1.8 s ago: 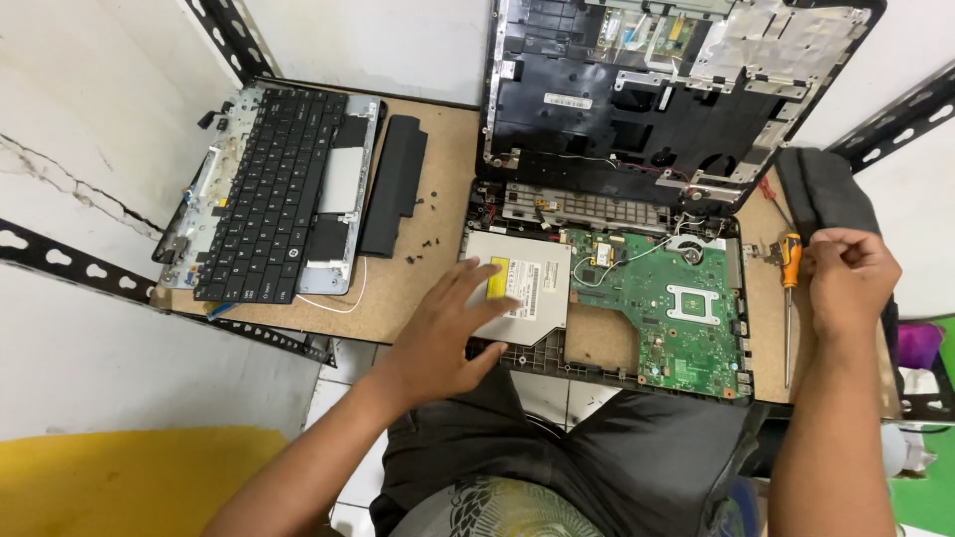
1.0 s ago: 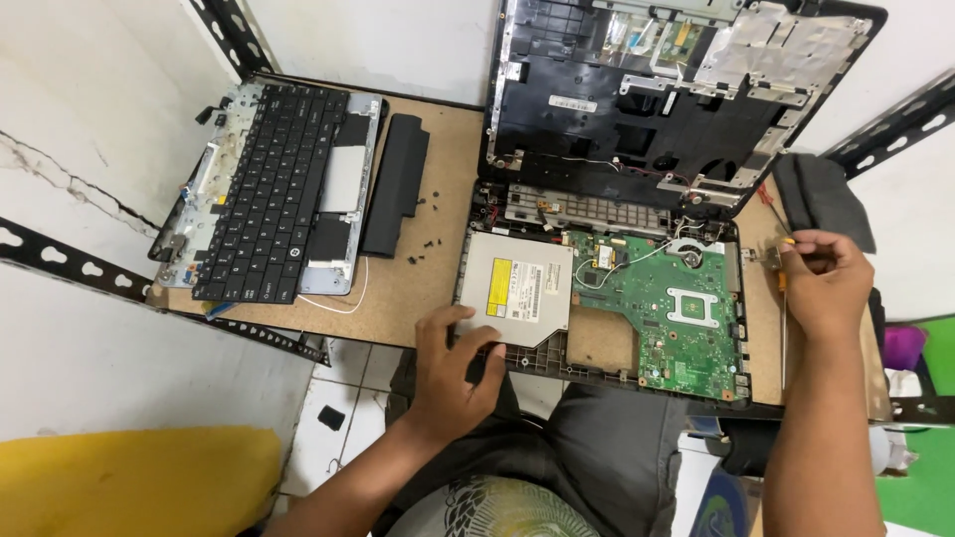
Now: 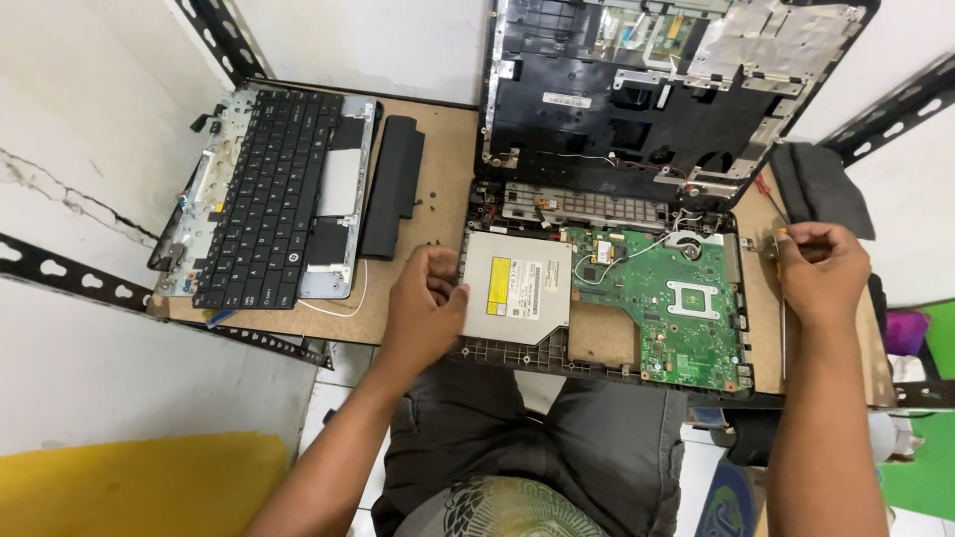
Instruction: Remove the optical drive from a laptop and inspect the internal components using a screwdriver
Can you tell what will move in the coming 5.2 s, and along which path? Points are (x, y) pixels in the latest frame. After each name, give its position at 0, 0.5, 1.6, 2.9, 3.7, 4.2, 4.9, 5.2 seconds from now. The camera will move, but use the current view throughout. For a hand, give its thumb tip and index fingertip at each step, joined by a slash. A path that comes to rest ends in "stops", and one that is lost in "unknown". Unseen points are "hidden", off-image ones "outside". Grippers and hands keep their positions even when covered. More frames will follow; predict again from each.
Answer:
right hand: (784, 232)/(790, 234) (787, 239)/(790, 235) (561, 348)/(558, 322) (770, 245)/(797, 226) (588, 338)/(577, 301) (573, 369)/(571, 309) (560, 371)/(560, 309) (553, 366)/(556, 311)

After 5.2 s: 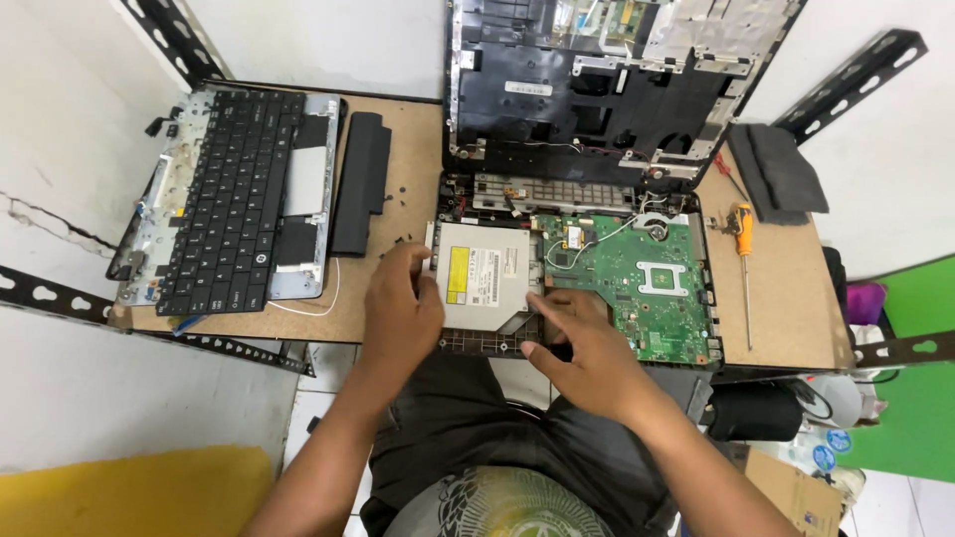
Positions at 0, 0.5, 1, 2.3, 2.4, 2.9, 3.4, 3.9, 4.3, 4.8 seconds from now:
silver optical drive with yellow label: (482, 276) (479, 275) (446, 275) (413, 277) (412, 275) (395, 272) (398, 274) (385, 282) stops
left hand: (425, 280)/(433, 257) (422, 280)/(424, 288) (418, 282)/(397, 298) (377, 344)/(426, 219) (379, 343)/(423, 221) (355, 341)/(407, 227) (369, 340)/(407, 227) (482, 238)/(451, 170) (492, 246)/(462, 175) (482, 254)/(458, 186)
right hand: (528, 347)/(530, 294) (519, 365)/(531, 308) (516, 359)/(500, 302) (518, 366)/(489, 314) (517, 368)/(491, 314) (517, 361)/(496, 312) (529, 364)/(532, 344) (715, 197)/(743, 167) (724, 136)/(717, 128) (728, 131)/(727, 124)

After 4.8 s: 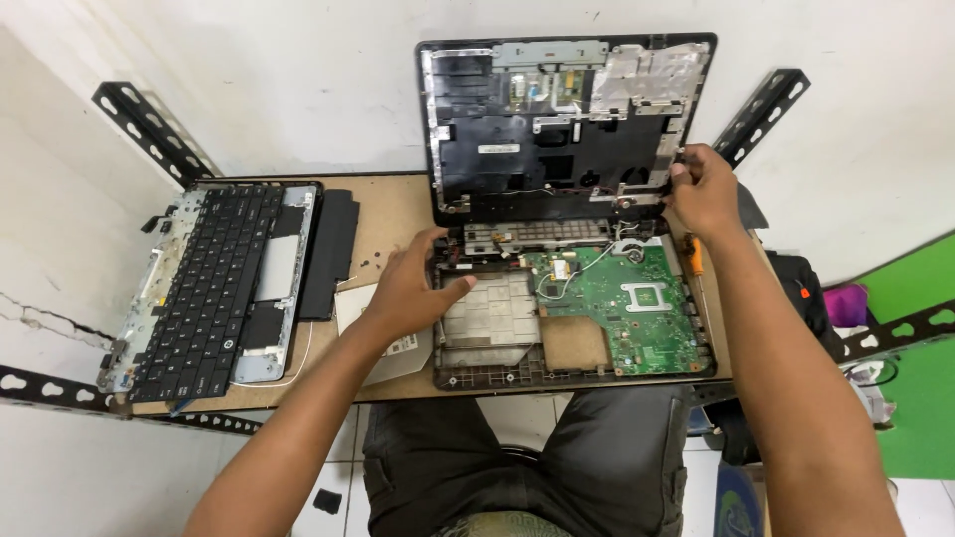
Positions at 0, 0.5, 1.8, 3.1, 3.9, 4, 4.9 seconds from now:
silver optical drive with yellow label: (385, 334) (395, 334) (381, 332) (538, 205) (529, 209) (531, 210) (523, 208)
left hand: (472, 287)/(445, 232) (422, 396)/(428, 278) (373, 404)/(406, 273) (490, 146)/(553, 156) (472, 162)/(543, 164) (475, 155)/(549, 166) (465, 171)/(521, 167)
right hand: (679, 164)/(677, 159) (669, 173)/(680, 158) (675, 251)/(682, 218) (573, 289)/(559, 194) (571, 267)/(568, 215) (575, 265)/(570, 218) (573, 256)/(567, 218)

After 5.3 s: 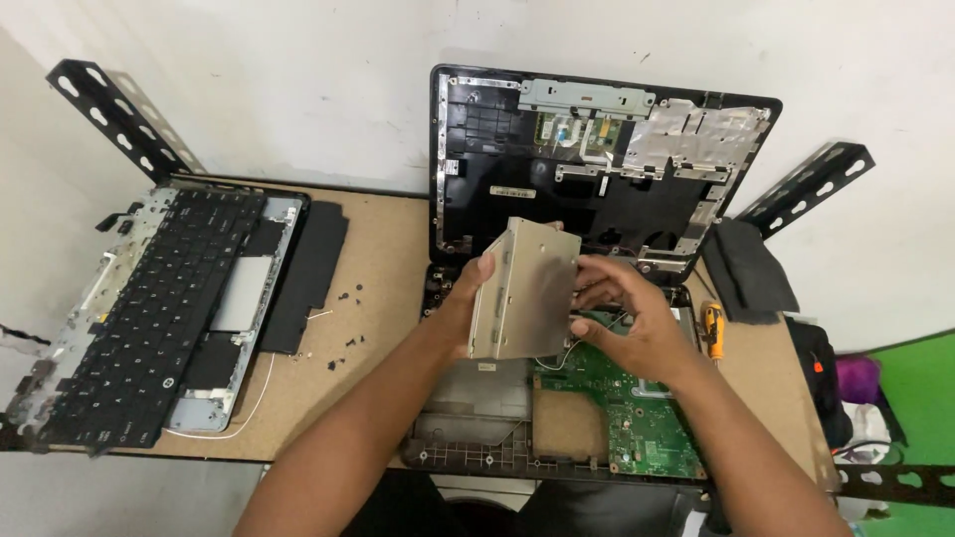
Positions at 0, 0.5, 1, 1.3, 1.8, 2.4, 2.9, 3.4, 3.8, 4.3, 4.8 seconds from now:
silver optical drive with yellow label: (527, 289) (532, 315) (532, 322) (534, 327) (579, 327) (571, 303) (563, 286) (565, 277) (584, 263) (611, 270) (601, 274)
left hand: (488, 248)/(538, 258) (486, 277)/(553, 285) (525, 290)/(584, 309) (513, 313)/(575, 302) (549, 428)/(604, 259) (607, 380)/(584, 245) (591, 344)/(588, 255) (588, 334)/(589, 243) (608, 334)/(572, 225) (570, 314)/(575, 249) (518, 242)/(499, 232)
right hand: (572, 325)/(583, 257) (599, 297)/(606, 271) (610, 298)/(607, 291) (610, 301)/(606, 296) (626, 291)/(629, 250) (612, 344)/(594, 273) (584, 353)/(576, 276) (592, 295)/(584, 259) (613, 283)/(618, 262) (666, 277)/(646, 280) (668, 284)/(648, 295)

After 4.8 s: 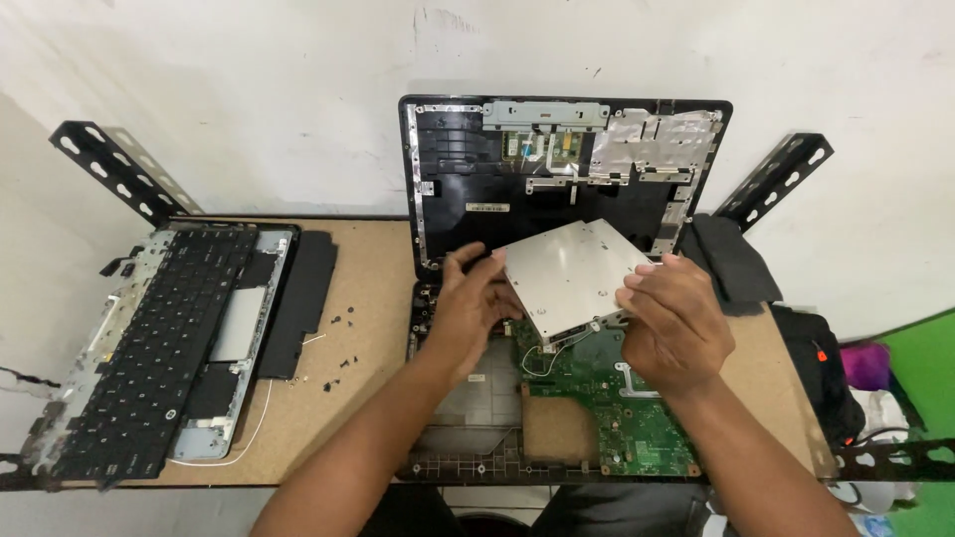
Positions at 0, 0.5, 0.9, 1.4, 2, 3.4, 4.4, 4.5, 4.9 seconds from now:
silver optical drive with yellow label: (573, 279) (559, 281) (556, 277) (559, 274) (547, 314) (496, 299) (497, 319) (493, 322) (486, 306)
dark gray wiping pad: (736, 260) (736, 260) (736, 260) (736, 260) (736, 260) (755, 234) (447, 315) (467, 294) (436, 340)
left hand: (493, 255)/(478, 246) (498, 263)/(505, 254) (496, 261)/(500, 249) (512, 271)/(500, 235) (509, 268)/(505, 255) (447, 266)/(438, 264) (451, 279)/(479, 283) (446, 280)/(476, 272) (434, 272)/(455, 270)
right hand: (631, 284)/(614, 296) (611, 285)/(601, 285) (620, 278)/(603, 275) (613, 256)/(624, 225) (628, 271)/(635, 235) (780, 257)/(778, 237) (429, 379)/(441, 304) (451, 340)/(466, 289) (434, 389)/(426, 331)

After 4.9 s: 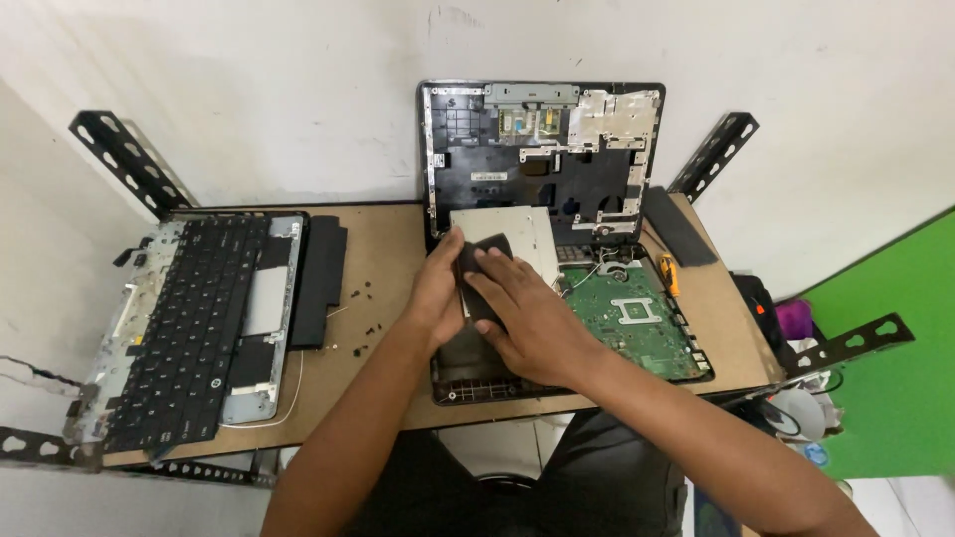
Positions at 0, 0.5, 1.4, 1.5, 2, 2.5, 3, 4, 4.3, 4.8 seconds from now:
silver optical drive with yellow label: (504, 260) (519, 271) (539, 296) (528, 290) (517, 291) (524, 288) (547, 293) (496, 284) stops
dark gray wiping pad: (485, 272) (533, 228) (572, 230) (547, 249) (528, 305) (584, 332) (636, 266) (536, 316) (570, 293) (541, 311)
left hand: (459, 233)/(473, 232) (473, 240)/(488, 233) (519, 273)/(525, 245) (498, 262)/(506, 239) (475, 252)/(510, 256) (461, 249)/(488, 232) (503, 279)/(530, 267) (405, 273)/(468, 252) (409, 282)/(463, 258) (415, 281)/(468, 258)
right hand: (478, 324)/(466, 275) (519, 240)/(521, 221) (594, 188)/(573, 202) (548, 233)/(534, 206) (473, 382)/(489, 280) (562, 328)/(557, 280) (580, 259)/(587, 246) (532, 384)/(505, 321) (557, 351)/(536, 294) (536, 393)/(510, 326)

